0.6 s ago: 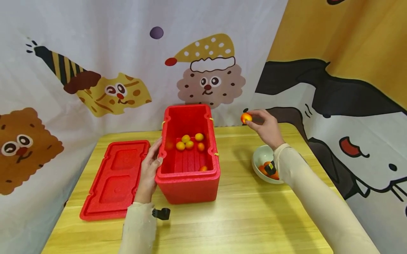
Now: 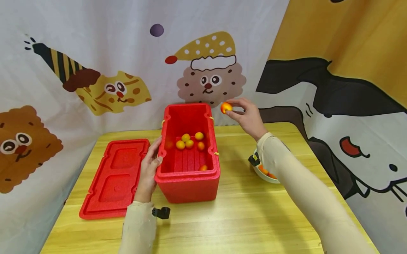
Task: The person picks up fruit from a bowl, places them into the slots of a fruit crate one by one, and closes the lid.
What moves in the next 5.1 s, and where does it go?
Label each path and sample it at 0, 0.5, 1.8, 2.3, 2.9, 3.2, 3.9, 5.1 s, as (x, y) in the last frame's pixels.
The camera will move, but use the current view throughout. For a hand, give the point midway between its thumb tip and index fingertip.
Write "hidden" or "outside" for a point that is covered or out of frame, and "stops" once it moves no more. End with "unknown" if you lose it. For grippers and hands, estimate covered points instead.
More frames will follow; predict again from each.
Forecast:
small red-orange fruit: (226, 108) (210, 107) (195, 144) stops
right hand: (227, 107) (211, 107) (196, 113) (198, 112) (210, 107) (222, 107) (244, 116) (269, 148)

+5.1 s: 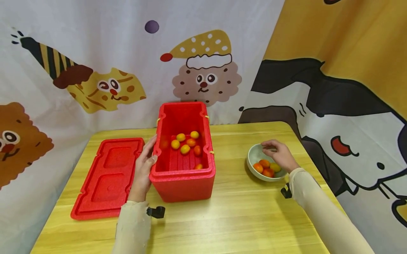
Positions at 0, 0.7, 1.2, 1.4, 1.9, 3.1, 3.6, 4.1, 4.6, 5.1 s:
small oval orange fruit: (265, 164) (265, 164) (262, 163) (263, 162) (263, 162) (257, 132) (243, 120) (226, 108) (211, 107) (199, 107)
right hand: (264, 147) (267, 159) (263, 164) (263, 164) (263, 163) (258, 132) (242, 118) (226, 107) (210, 107) (198, 106)

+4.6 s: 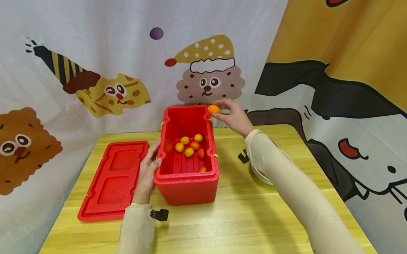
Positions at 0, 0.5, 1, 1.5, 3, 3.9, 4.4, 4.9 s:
small oval orange fruit: (214, 109) (202, 110) (194, 113) (191, 117) (190, 146) stops
right hand: (214, 109) (202, 109) (194, 113) (190, 117) (208, 108) (239, 116) (259, 126) (265, 140)

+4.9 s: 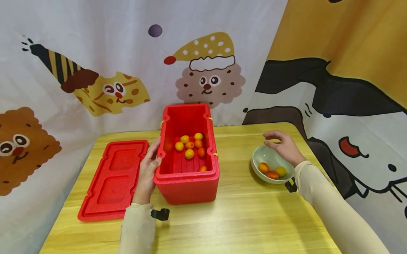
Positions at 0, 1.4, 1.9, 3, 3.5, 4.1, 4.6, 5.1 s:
small round orange fruit: (263, 168) (261, 165) (260, 164) (263, 152) (261, 142) (256, 128) (245, 117) (231, 109)
right hand: (266, 139) (260, 167) (260, 166) (264, 154) (264, 144) (258, 129) (247, 118) (233, 110)

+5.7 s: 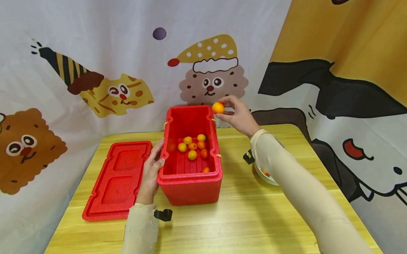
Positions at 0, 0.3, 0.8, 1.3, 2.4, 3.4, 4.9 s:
small round orange fruit: (218, 108) (210, 108) (200, 110) (199, 112) (193, 140) stops
right hand: (219, 109) (210, 109) (200, 110) (198, 113) (196, 116) (227, 117) (262, 149)

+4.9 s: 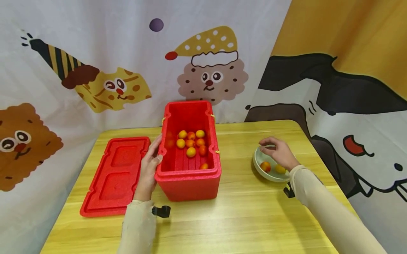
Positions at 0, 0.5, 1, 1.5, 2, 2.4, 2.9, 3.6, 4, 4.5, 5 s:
small red-and-yellow fruit: (265, 167) (265, 167) (265, 165) (265, 164) (265, 164) (265, 156) (260, 143) (249, 124) (239, 116) (229, 108) (220, 106)
right hand: (262, 146) (265, 160) (264, 165) (264, 166) (263, 164) (265, 156) (260, 142) (250, 123) (240, 115) (229, 107) (220, 105)

